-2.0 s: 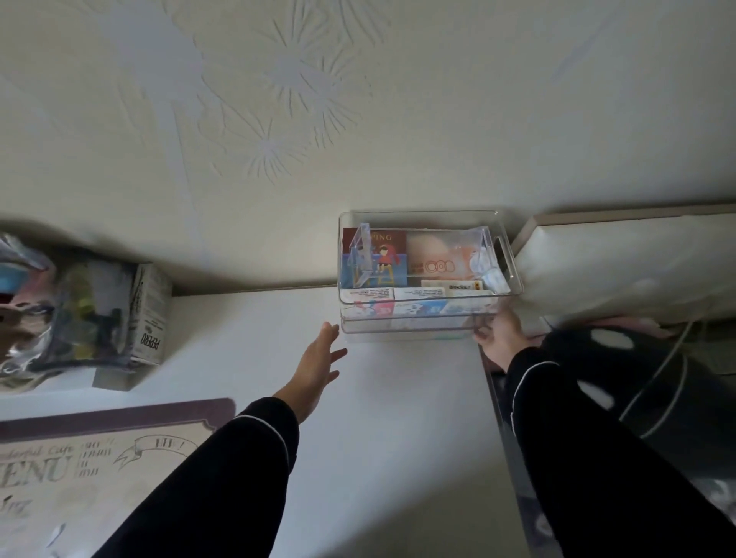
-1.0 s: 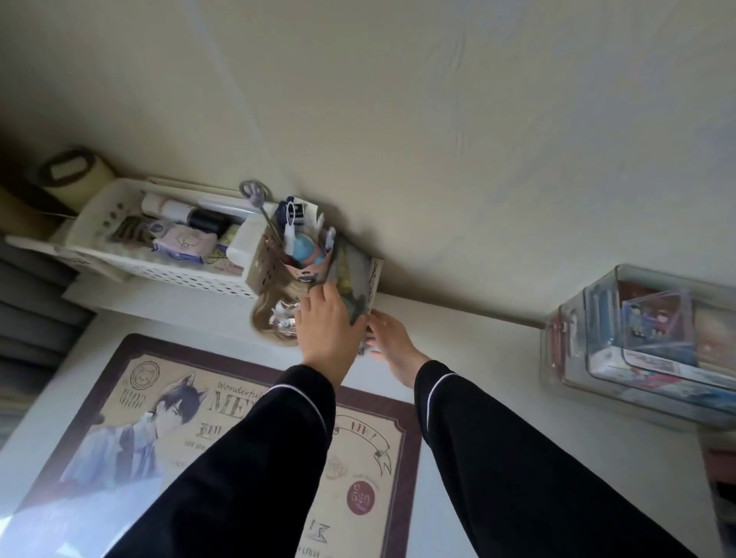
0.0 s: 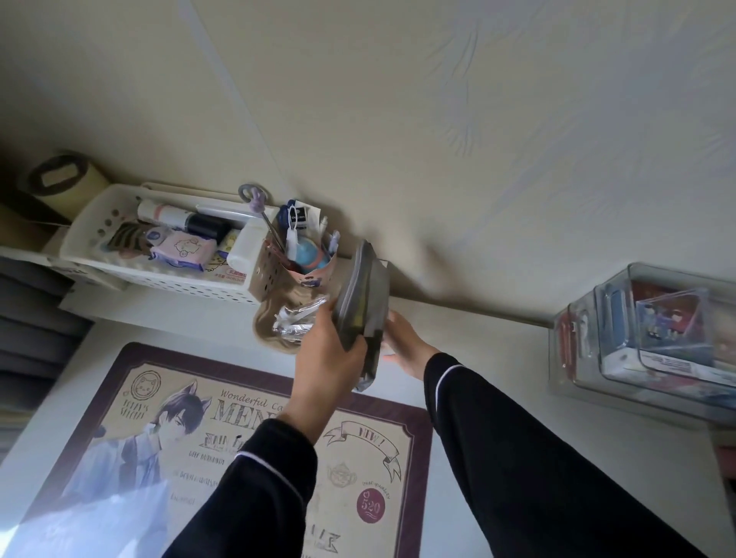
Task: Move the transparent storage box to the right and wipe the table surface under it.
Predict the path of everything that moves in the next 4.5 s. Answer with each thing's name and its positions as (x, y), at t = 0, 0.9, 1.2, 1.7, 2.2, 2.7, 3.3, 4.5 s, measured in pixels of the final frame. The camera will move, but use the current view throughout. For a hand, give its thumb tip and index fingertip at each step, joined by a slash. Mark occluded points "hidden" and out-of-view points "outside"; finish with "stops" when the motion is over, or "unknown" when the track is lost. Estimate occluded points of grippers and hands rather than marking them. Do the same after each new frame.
gray mesh pencil case: (360, 308) (356, 376) (486, 455) (655, 488) (642, 476) (638, 451) stops
small book-like snack boxes: (384, 301) (427, 370) (562, 465) (659, 483) (589, 434) stops
green cleaning cloth: outside outside outside outside outside outside (483, 409) (404, 374)
left hand: (359, 335)/(338, 301) (367, 391)/(361, 375) (511, 469)/(486, 446) (691, 506)/(654, 482) (647, 499)/(608, 446) (433, 522)/(446, 506) (331, 494)/(331, 466) (315, 411)/(280, 401)
right hand: (361, 308)/(369, 315) (441, 390)/(453, 377) (586, 511)/(583, 495) (678, 505)/(658, 500) (720, 543)/(700, 513) outside (495, 474)/(500, 436) (439, 394)/(409, 366)

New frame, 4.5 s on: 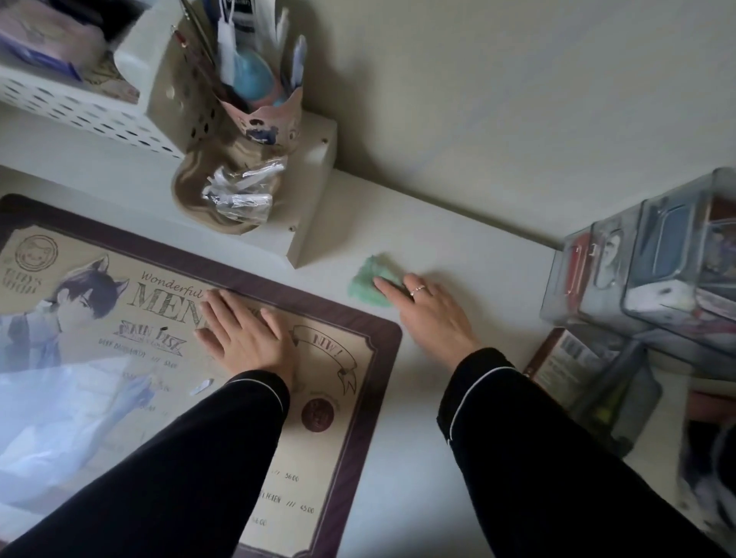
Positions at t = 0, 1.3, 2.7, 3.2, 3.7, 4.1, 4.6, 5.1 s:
green cleaning cloth: (376, 283) (450, 211) (325, 238) (314, 277) (305, 303) (351, 279) (349, 329) (381, 294)
right hand: (413, 309)/(383, 272) (439, 249)/(455, 210) (340, 272)/(319, 247) (334, 295)/(312, 281) (344, 302)/(321, 299) (373, 299)/(362, 291) (379, 349)/(369, 336) (392, 335)/(381, 303)

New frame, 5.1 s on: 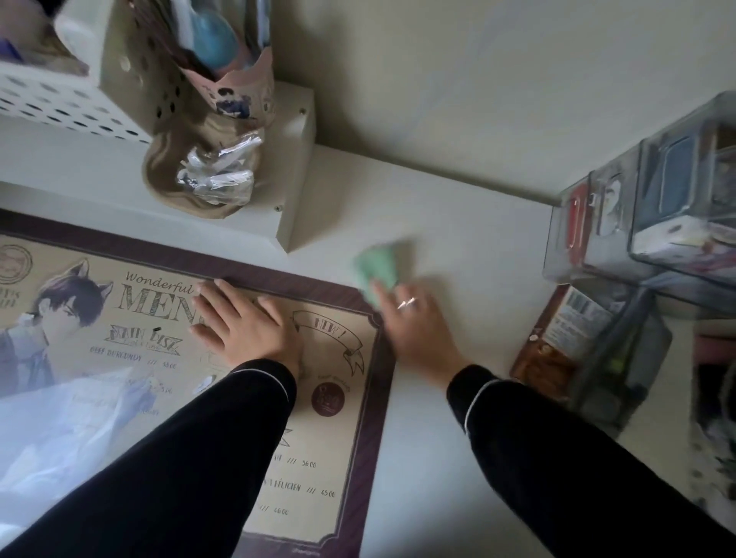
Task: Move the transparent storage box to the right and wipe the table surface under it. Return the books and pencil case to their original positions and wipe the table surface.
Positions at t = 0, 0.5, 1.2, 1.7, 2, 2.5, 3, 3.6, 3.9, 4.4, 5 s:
gray mesh pencil case: (621, 362) (621, 362) (621, 362) (621, 362) (621, 362) (621, 362) (621, 362) (617, 366) (631, 363) (601, 368) (551, 363)
small book-like snack boxes: (563, 342) (563, 342) (563, 342) (563, 342) (563, 342) (563, 342) (563, 342) (662, 376) (671, 368) (688, 388) (650, 378)
green cleaning cloth: (378, 272) (311, 284) (381, 224) (476, 253) (324, 377) (347, 390) (433, 445) (458, 471) stops
left hand: (257, 302)/(213, 282) (258, 300)/(214, 282) (253, 300)/(212, 282) (251, 300)/(212, 282) (252, 300)/(215, 282) (297, 340)/(249, 309) (448, 396)/(443, 352) (629, 370)/(546, 313) (654, 403)/(579, 338) (612, 362)/(590, 347) (533, 327)/(550, 358)
right hand: (395, 310)/(380, 279) (336, 322)/(321, 293) (395, 267)/(385, 231) (476, 297)/(485, 260) (367, 421)/(345, 384) (386, 447)/(374, 428) (500, 500)/(470, 463) (644, 370)/(626, 383) (629, 377)/(622, 389) (630, 378)/(622, 389) (614, 386)/(613, 365)

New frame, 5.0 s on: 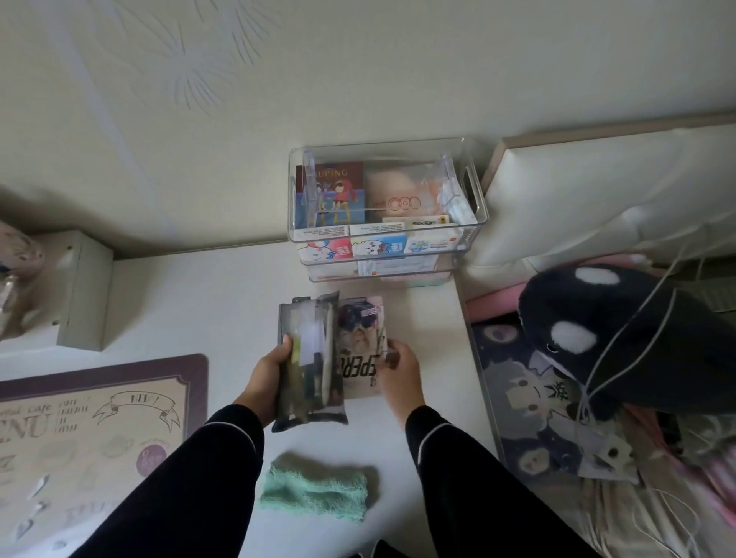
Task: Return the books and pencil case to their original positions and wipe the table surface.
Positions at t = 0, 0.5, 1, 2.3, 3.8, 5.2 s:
gray mesh pencil case: (311, 361) (306, 361) (97, 367) outside (117, 267) (125, 280)
small book-like snack boxes: (359, 345) (352, 335) (189, 315) (87, 273) (76, 283) (76, 283)
green cleaning cloth: (315, 491) (315, 491) (315, 491) (315, 491) (315, 491) (205, 448)
left hand: (292, 338)/(321, 356) (287, 335)/(320, 355) (40, 349)/(74, 353) outside (86, 323)/(83, 290) outside
right hand: (379, 360)/(382, 343) (319, 356)/(340, 353) (177, 352)/(198, 322) (70, 318)/(75, 270) (246, 394)/(253, 368) (183, 493)/(181, 450)

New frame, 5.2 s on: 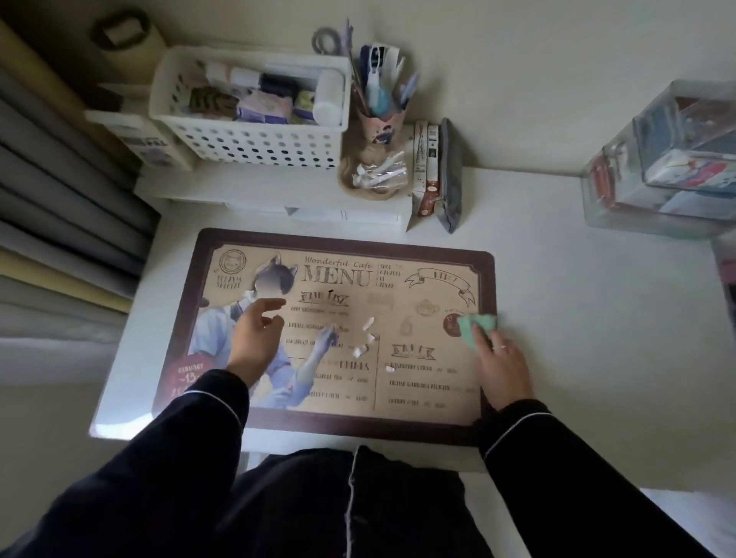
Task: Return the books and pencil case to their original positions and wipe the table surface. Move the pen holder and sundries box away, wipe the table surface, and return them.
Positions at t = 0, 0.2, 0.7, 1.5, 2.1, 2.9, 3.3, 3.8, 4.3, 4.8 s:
green cleaning cloth: (477, 330) (510, 305) (375, 239) (257, 231) (329, 248) (342, 259) (342, 259) (342, 259) (342, 259) (321, 250)
beige tray with wrapped sundries: (374, 173) (374, 173) (374, 173) (374, 173) (374, 173) (352, 199) (301, 242) (278, 294) (274, 300) (272, 305)
pink pen holder with pens: (381, 115) (381, 115) (381, 115) (381, 115) (381, 115) (382, 120) (411, 149) (438, 297) (423, 301) (406, 279)
left hand: (275, 318)/(284, 303) (232, 322)/(242, 306) (230, 289)/(241, 276) (249, 253)/(261, 244) (317, 212)/(319, 204) (324, 205)/(322, 208) (275, 251)/(276, 248) (252, 306)/(252, 303) (251, 313)/(245, 318) (251, 255)/(241, 243)
right hand: (482, 355)/(481, 323) (486, 320)/(514, 306) (370, 275)/(373, 238) (268, 266)/(253, 238) (340, 260)/(331, 238) (391, 111)/(387, 127) (424, 147)/(416, 156) (455, 301)/(439, 316) (447, 318)/(433, 334) (341, 281)/(337, 251)

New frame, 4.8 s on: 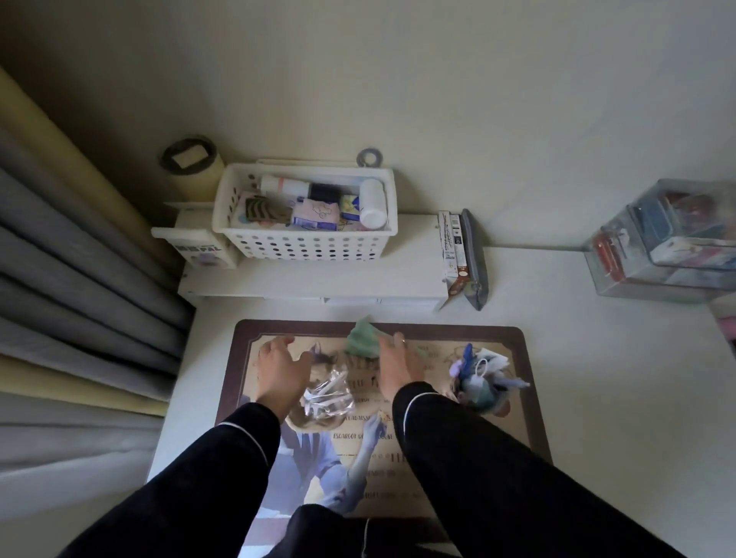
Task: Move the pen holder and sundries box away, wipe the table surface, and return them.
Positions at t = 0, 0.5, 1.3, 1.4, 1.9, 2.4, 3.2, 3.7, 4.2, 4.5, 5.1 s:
green cleaning cloth: (366, 339) (401, 280) (404, 214) (407, 214) (424, 216) (425, 220) (426, 262) (411, 240) (434, 263) (389, 274) (309, 279)
left hand: (304, 352)/(290, 339) (299, 307)/(282, 295) (339, 269)/(259, 268) (339, 269)/(261, 267) (340, 267)/(260, 269) (340, 268)/(260, 269) (341, 267)/(263, 270) (339, 265)/(260, 269) (340, 265)/(261, 270) (331, 282)/(258, 269) (279, 294)/(265, 277)
right hand: (388, 368)/(379, 337) (412, 275)/(410, 273) (404, 254)/(399, 222) (401, 252)/(395, 234) (438, 238)/(428, 213) (433, 240)/(435, 214) (411, 308)/(438, 255) (414, 280)/(416, 226) (429, 295)/(452, 254) (387, 312)/(408, 267) (326, 303)/(328, 266)

